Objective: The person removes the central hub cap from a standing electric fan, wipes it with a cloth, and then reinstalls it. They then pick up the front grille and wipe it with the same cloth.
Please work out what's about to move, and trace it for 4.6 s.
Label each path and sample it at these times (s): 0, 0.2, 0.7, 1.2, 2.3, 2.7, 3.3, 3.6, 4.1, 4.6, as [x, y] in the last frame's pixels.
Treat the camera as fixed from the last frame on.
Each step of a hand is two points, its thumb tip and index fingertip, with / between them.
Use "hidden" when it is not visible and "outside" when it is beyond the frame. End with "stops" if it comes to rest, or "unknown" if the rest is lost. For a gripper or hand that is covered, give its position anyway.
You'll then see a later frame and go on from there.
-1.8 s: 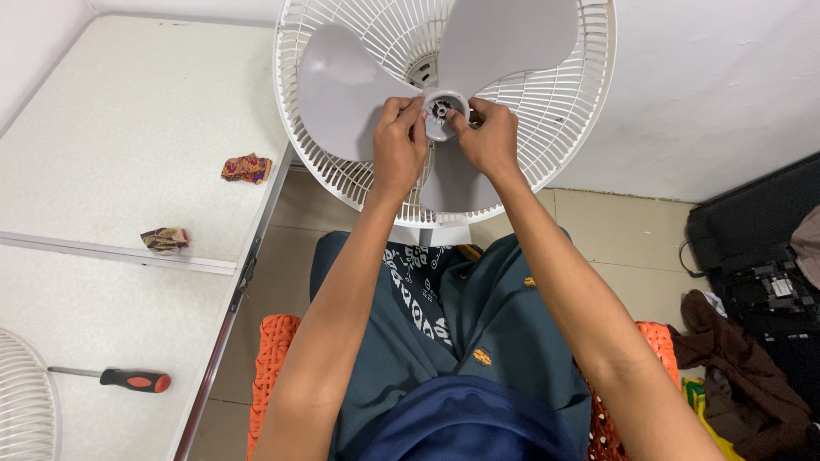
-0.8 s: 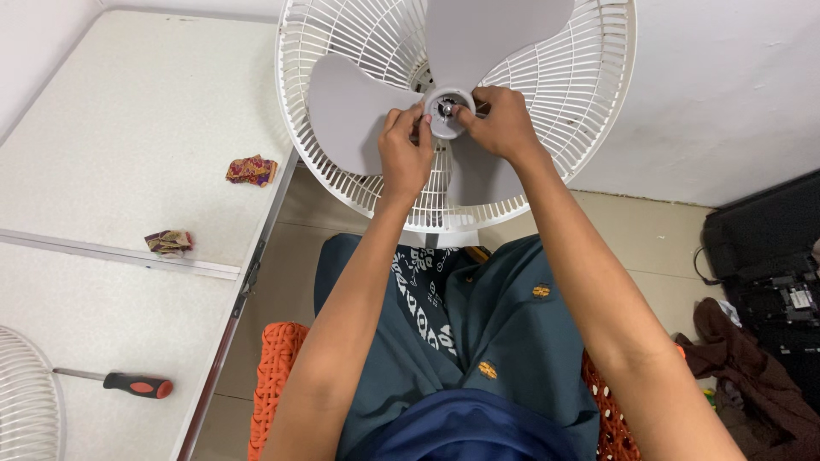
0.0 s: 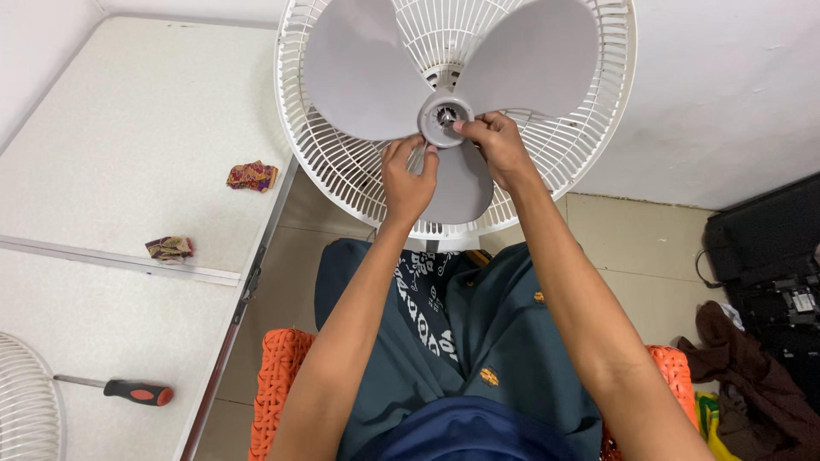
gray three-blade fan propeller: [446, 119] [448, 118] [454, 127] [456, 128] [452, 134] [452, 131] [453, 131] [456, 135] [456, 133] [457, 140]
left hand: [430, 149]/[425, 137] [433, 134]/[434, 127] [437, 128]/[434, 116] [436, 125]/[441, 119] [431, 134]/[441, 129] [421, 127]/[435, 125] [424, 122]/[443, 123] [425, 129]/[441, 123] [421, 130]/[439, 125] [424, 133]/[440, 132]
right hand: [456, 123]/[464, 123] [463, 126]/[463, 121] [471, 133]/[476, 134] [471, 136]/[469, 145] [471, 135]/[470, 147] [473, 137]/[471, 150] [475, 136]/[474, 148] [477, 139]/[474, 150] [477, 137]/[473, 141] [482, 145]/[467, 142]

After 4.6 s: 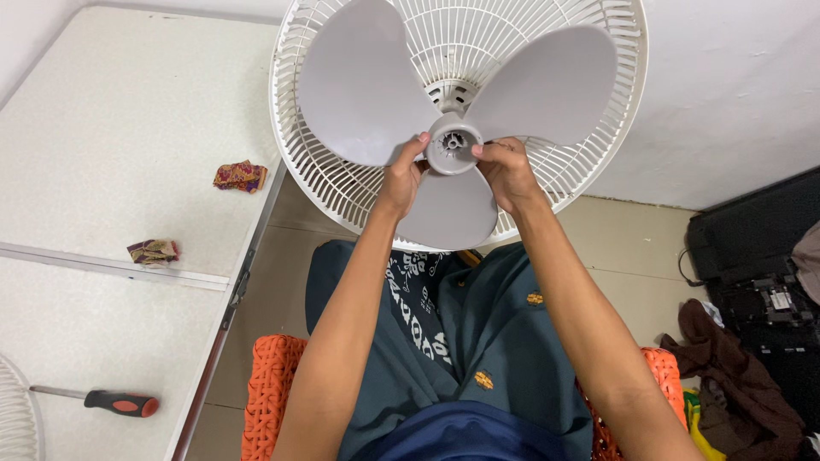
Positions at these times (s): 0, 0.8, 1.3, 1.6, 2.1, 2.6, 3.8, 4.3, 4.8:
left hand: [421, 135]/[437, 135] [440, 136]/[440, 133] [431, 150]/[437, 146] [428, 149]/[435, 143] [430, 138]/[440, 140] [427, 133]/[440, 132] [436, 122]/[433, 120] stops
right hand: [479, 149]/[463, 145] [477, 152]/[459, 158] [478, 134]/[466, 149] [466, 148]/[461, 145] [467, 140]/[459, 156] [471, 145]/[452, 154] [471, 138]/[465, 152] [471, 135]/[469, 141] [471, 127]/[469, 133]

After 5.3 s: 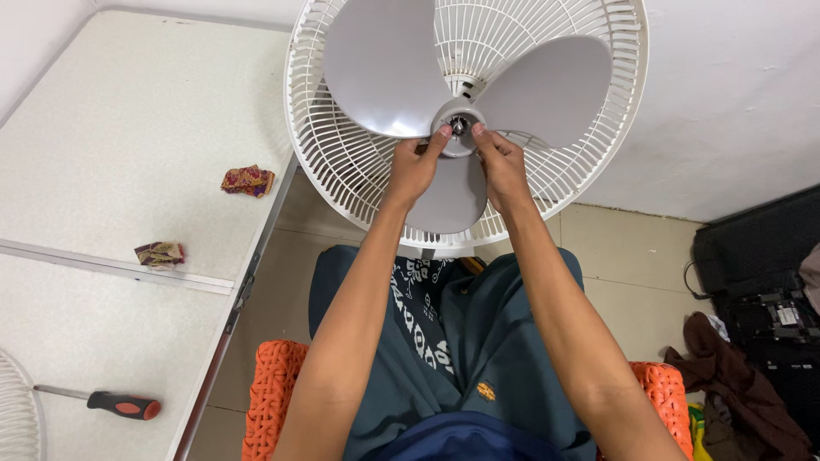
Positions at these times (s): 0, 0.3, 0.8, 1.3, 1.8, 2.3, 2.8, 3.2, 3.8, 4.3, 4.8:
gray three-blade fan propeller: [459, 128] [461, 125] [450, 125] [497, 153] stops
white plastic hub cap: hidden hidden hidden hidden outside outside outside outside [78, 451] [122, 308] [122, 306]
beige and purple patterned cloth: [159, 255] [159, 255] [159, 255] [159, 255] [159, 255] [159, 255] [159, 255] [159, 255] [159, 255] [159, 255] [173, 269]
left hand: [447, 129]/[451, 136] [451, 128]/[450, 134] [439, 158]/[434, 123] [429, 165]/[433, 136] [233, 271]/[229, 254] outside outside outside [119, 429]/[94, 439] [146, 295]/[130, 300] [119, 296]/[144, 296]
right hand: [480, 126]/[466, 137] [481, 124]/[468, 146] [461, 128]/[475, 141] [438, 150]/[439, 154] [273, 236]/[279, 237] [87, 452]/[83, 449] outside outside [142, 419]/[129, 409] [209, 266]/[208, 260] [193, 263]/[191, 255]

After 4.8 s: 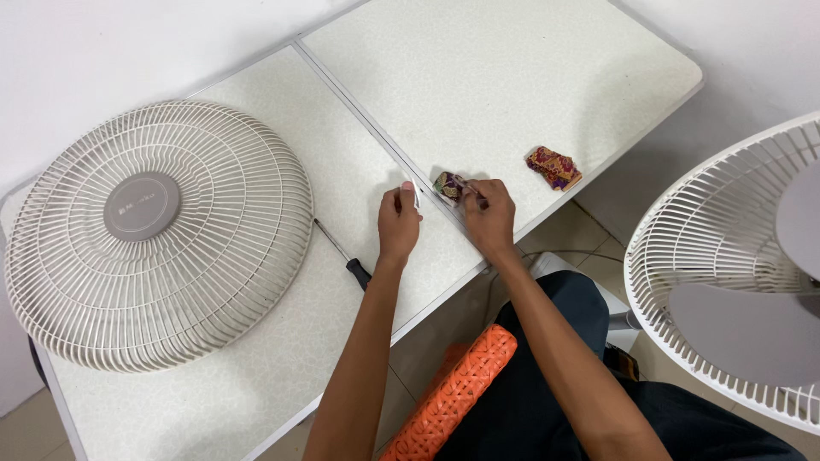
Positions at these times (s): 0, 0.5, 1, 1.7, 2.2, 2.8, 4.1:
white plastic hub cap: [413, 195] [530, 243] [731, 412] outside outside outside outside
beige and purple patterned cloth: [450, 187] [565, 259] [794, 449] outside outside outside hidden
left hand: [409, 184]/[413, 194] [531, 217]/[541, 233] [774, 435]/[769, 426] outside outside outside outside
right hand: [467, 192]/[467, 185] [591, 258]/[584, 247] outside/[800, 434] outside outside outside outside

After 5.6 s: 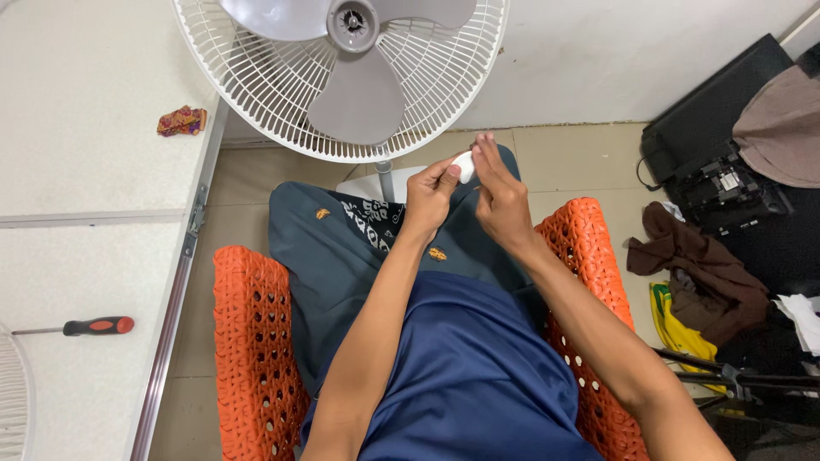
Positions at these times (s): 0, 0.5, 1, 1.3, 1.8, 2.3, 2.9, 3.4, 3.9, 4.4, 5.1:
white plastic hub cap: [464, 166] [458, 163] [453, 161] [454, 162] [455, 163] [451, 159] [459, 167] [452, 165] [459, 161] [447, 159] [452, 164]
beige and purple patterned cloth: hidden hidden hidden hidden hidden hidden hidden hidden [482, 152] [455, 189] [469, 182]
left hand: [460, 166]/[465, 156] [449, 163]/[458, 154] [445, 161]/[453, 148] [444, 161]/[455, 150] [459, 168]/[462, 149] [448, 165]/[446, 142] [464, 173]/[463, 149] [454, 168]/[452, 147] stops
right hand: [489, 178]/[473, 144] [480, 180]/[463, 151] [476, 184]/[457, 151] [477, 181]/[461, 148] [479, 180]/[464, 147] [495, 170]/[484, 135] [481, 178]/[465, 145] [482, 176]/[463, 149] [481, 170]/[482, 143] [470, 184]/[449, 158] [479, 175]/[461, 146]

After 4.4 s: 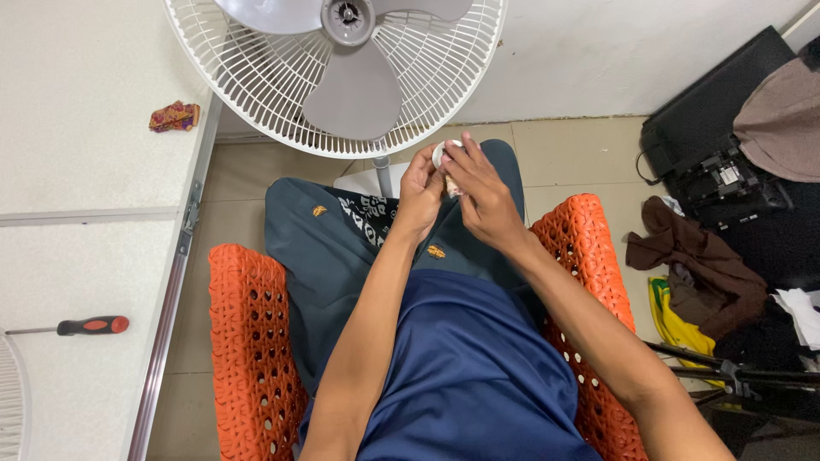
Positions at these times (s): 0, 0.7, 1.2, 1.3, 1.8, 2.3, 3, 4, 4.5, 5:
beige and purple patterned cloth: [452, 186] [467, 178] [450, 179] [453, 173] [449, 175] [448, 181] [452, 171] [463, 164] [451, 170] [460, 169]
left hand: [448, 165]/[449, 146] [450, 163]/[453, 146] [433, 152]/[440, 138] [436, 157]/[445, 142] [432, 156]/[442, 143] [429, 158]/[442, 145] [433, 151]/[442, 140] [442, 159]/[448, 146] [435, 152]/[439, 140] [443, 156]/[445, 142]
right hand: [468, 181]/[446, 155] [476, 172]/[459, 142] [458, 181]/[453, 141] [459, 177]/[456, 137] [457, 178]/[451, 143] [455, 181]/[451, 147] [459, 178]/[452, 142] [463, 173]/[459, 138] stops

